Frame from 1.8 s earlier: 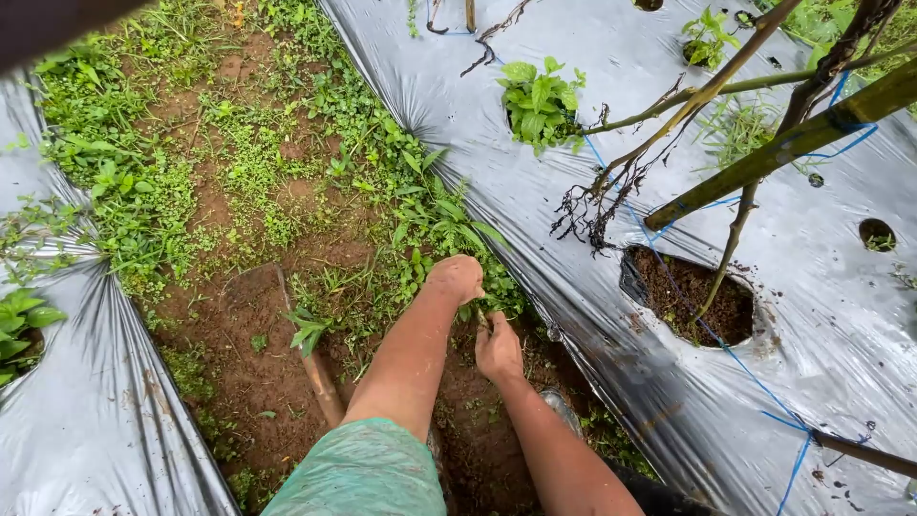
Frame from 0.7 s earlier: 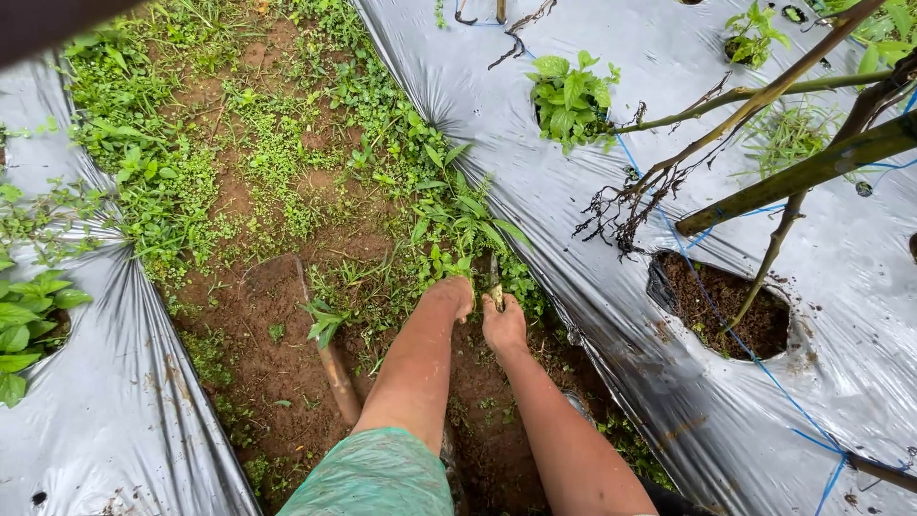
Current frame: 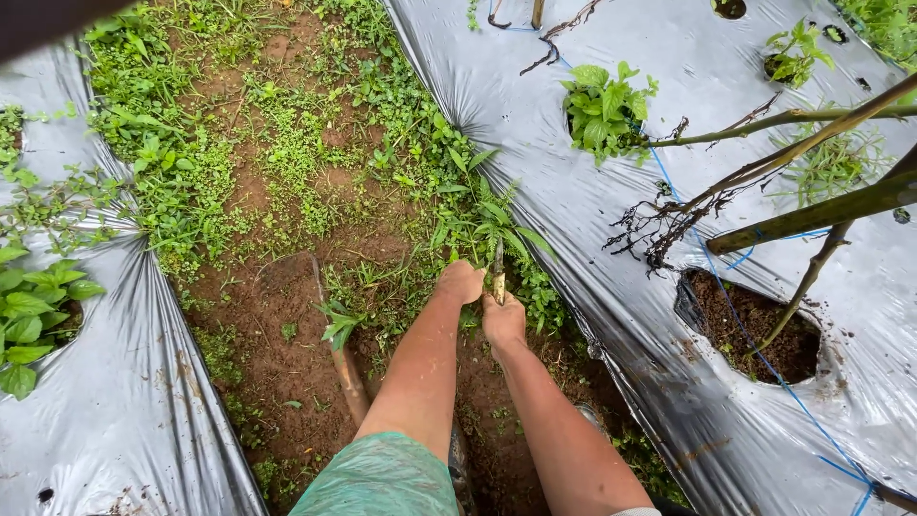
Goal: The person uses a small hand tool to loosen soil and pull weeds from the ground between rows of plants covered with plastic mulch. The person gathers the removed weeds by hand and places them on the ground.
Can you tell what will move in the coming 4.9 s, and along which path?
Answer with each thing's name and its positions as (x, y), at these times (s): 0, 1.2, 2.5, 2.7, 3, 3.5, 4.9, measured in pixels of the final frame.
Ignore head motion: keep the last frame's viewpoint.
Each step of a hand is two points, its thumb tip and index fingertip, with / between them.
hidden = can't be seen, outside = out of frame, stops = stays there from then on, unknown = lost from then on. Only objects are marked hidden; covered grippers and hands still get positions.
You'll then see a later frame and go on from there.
small weeding knife: (499, 275) (552, 310) (586, 278) (583, 280) (570, 274) (563, 273) (558, 270)
left hand: (472, 266)/(470, 276) (524, 264)/(503, 269) (531, 298)/(534, 303) (538, 320)/(542, 320) (557, 306)/(533, 296) (552, 300)/(538, 291) (517, 326)/(508, 304)
right hand: (482, 301)/(485, 301) (541, 317)/(556, 321) (590, 299)/(599, 297) (587, 302)/(589, 305) (570, 299)/(579, 297) (563, 296)/(577, 294) (562, 294)/(575, 289)

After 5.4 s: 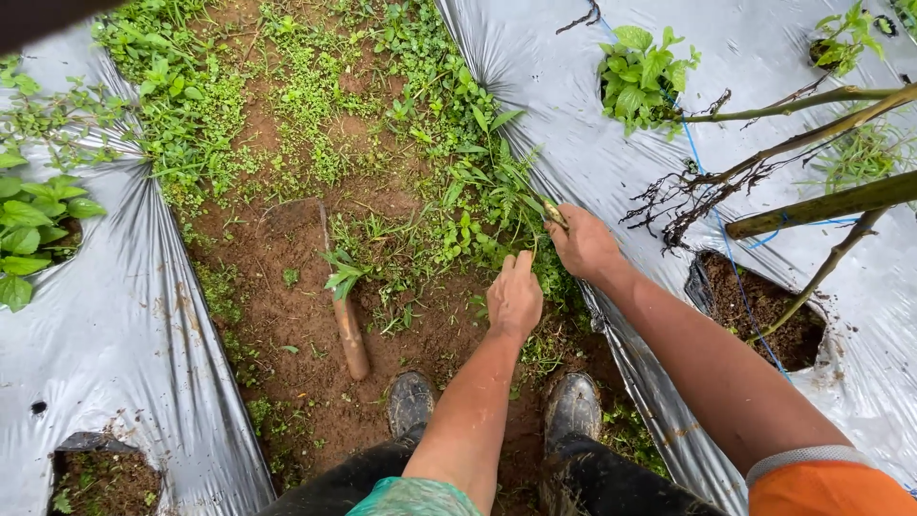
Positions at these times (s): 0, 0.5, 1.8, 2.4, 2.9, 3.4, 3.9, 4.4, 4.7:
small weeding knife: (549, 209) (524, 211) (557, 216) (556, 222) stops
left hand: (525, 278)/(528, 261) (503, 261)/(510, 256) (554, 267)/(545, 266) (538, 268)/(519, 252) (561, 275)/(540, 261) (541, 275)/(533, 265) (560, 295)/(538, 267) (551, 289)/(533, 272) (538, 264)/(509, 256)
right hand: (553, 222)/(552, 222) (530, 238)/(534, 243) (562, 239)/(562, 236) (562, 242)/(562, 243) (560, 246)/(563, 246) (562, 244)/(562, 246) (562, 244)/(559, 247) (562, 245)/(560, 247) (557, 250)/(562, 250)

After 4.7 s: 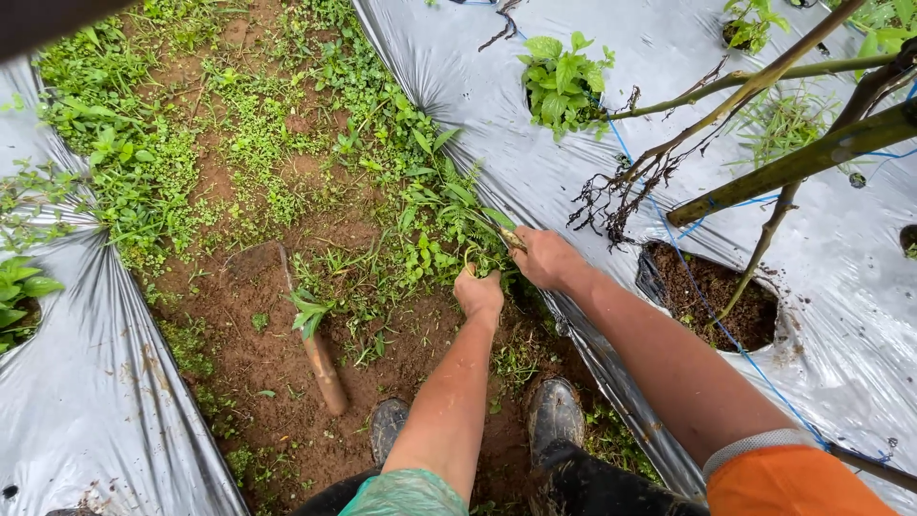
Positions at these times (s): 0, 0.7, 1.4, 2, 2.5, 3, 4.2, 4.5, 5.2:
small weeding knife: (507, 235) (516, 212) (509, 210) (507, 210) (506, 218) (507, 216) (511, 207) (509, 200) (499, 202)
long-stemmed leafy weed: (467, 225) (470, 217) (474, 218) (475, 220) (465, 226) (468, 221) (472, 209) (461, 198) (455, 200)
left hand: (503, 274)/(476, 269) (509, 247)/(482, 245) (508, 249)/(501, 253) (495, 259)/(471, 256) (478, 269)/(460, 266) (471, 250)/(458, 237) (484, 243)/(466, 224) (463, 222)/(441, 203) (458, 214)/(438, 209)
right hand: (513, 259)/(519, 257) (513, 237)/(521, 234) (510, 227)/(515, 226) (508, 229)/(512, 232) (509, 234)/(512, 220) (512, 241)/(513, 239) (510, 229)/(512, 232) (501, 224)/(510, 230) (495, 223)/(505, 221)

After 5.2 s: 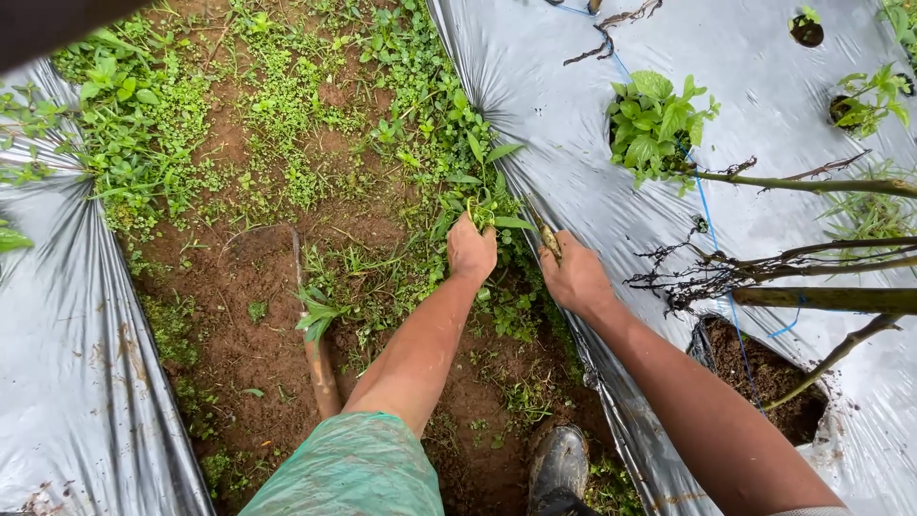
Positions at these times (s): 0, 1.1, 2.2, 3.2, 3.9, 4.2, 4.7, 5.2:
small weeding knife: (546, 234) (515, 238) (509, 241) (494, 272) (542, 233) (556, 216) (556, 206) (556, 202)
long-stemmed leafy weed: (489, 214) (471, 212) (467, 214) (470, 226) (472, 234) (481, 307) (502, 313) (502, 313)
left hand: (490, 231)/(468, 219) (473, 236)/(462, 239) (472, 236)/(459, 232) (452, 240)/(437, 223) (466, 276)/(475, 261) (455, 302)/(465, 290) (508, 227)/(494, 192) (505, 224)/(506, 216)
right hand: (539, 256)/(546, 253) (517, 274)/(511, 259) (506, 276)/(501, 259) (508, 308)/(490, 282) (558, 270)/(545, 241) (563, 244)/(556, 215) (566, 233)/(563, 201) (569, 228)/(568, 205)

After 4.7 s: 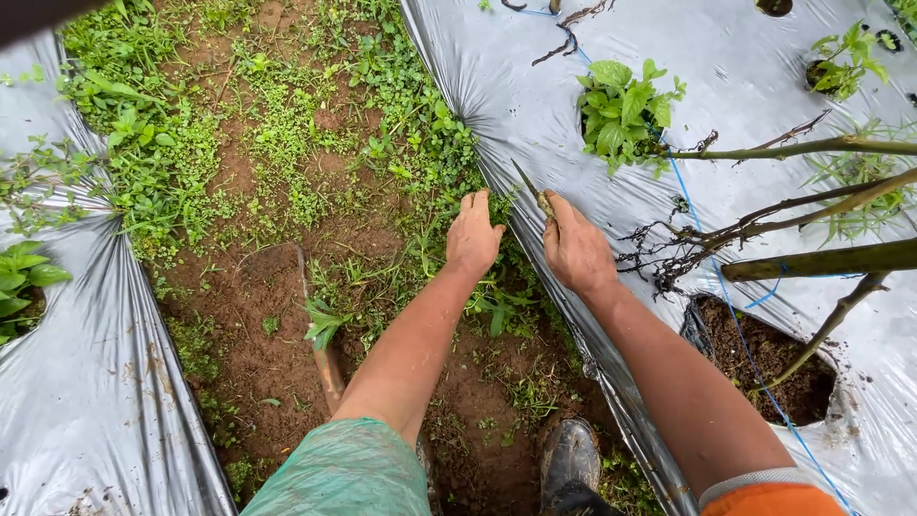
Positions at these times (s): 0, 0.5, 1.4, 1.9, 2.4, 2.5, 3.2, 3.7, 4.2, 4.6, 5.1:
small weed tuft: (500, 205) (507, 212) (490, 235) (494, 230) (498, 225) (484, 218) (498, 224) (505, 233) (506, 252) (512, 266) (519, 280)
left hand: (500, 226)/(483, 193) (499, 223)/(500, 216) (490, 246)/(489, 241) (514, 256)/(508, 231) (504, 241)/(495, 225) (493, 232)/(487, 228) (508, 239)/(502, 233) (507, 244)/(500, 248) (514, 261)/(500, 248) (523, 282)/(513, 274) (532, 286)/(522, 278)
right hand: (552, 225)/(547, 194) (554, 220)/(553, 198) (550, 223)/(549, 201) (552, 223)/(552, 200) (554, 223)/(552, 202) (554, 223)/(552, 203) (554, 224)/(552, 205) (554, 223)/(552, 203) (551, 223)/(550, 205) (549, 227)/(547, 210) (550, 230)/(546, 213)

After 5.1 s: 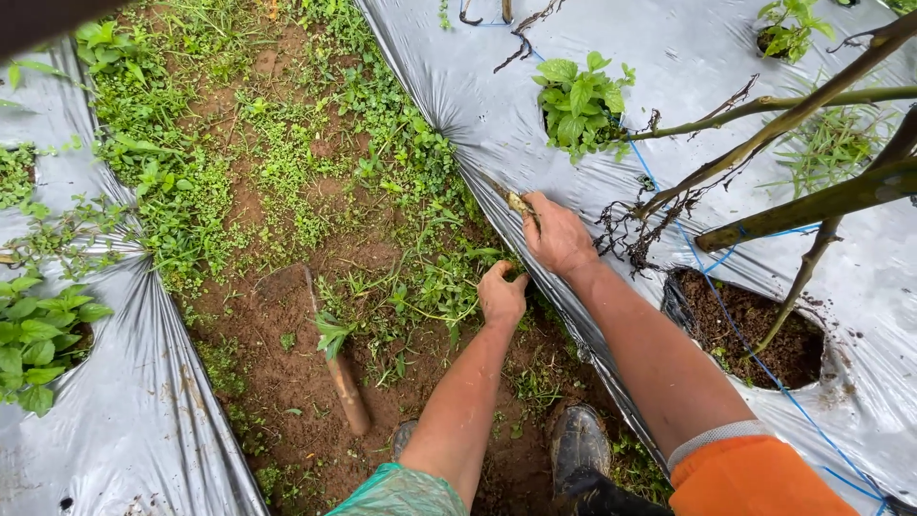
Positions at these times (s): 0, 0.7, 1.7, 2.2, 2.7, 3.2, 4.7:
small weeding knife: (513, 201) (511, 198) (491, 265) (506, 270) (499, 265) (487, 265) (491, 285)
left hand: (525, 276)/(516, 270) (477, 284)/(480, 272) (449, 281)/(449, 266) (490, 289)/(486, 272) (477, 268)/(476, 263) (454, 255)/(462, 234) (457, 268)/(447, 267)
right hand: (528, 218)/(523, 203) (525, 221)/(520, 204) (499, 292)/(497, 271) (510, 300)/(511, 275) (503, 295)/(501, 264) (493, 300)/(493, 281) (497, 322)/(493, 295)

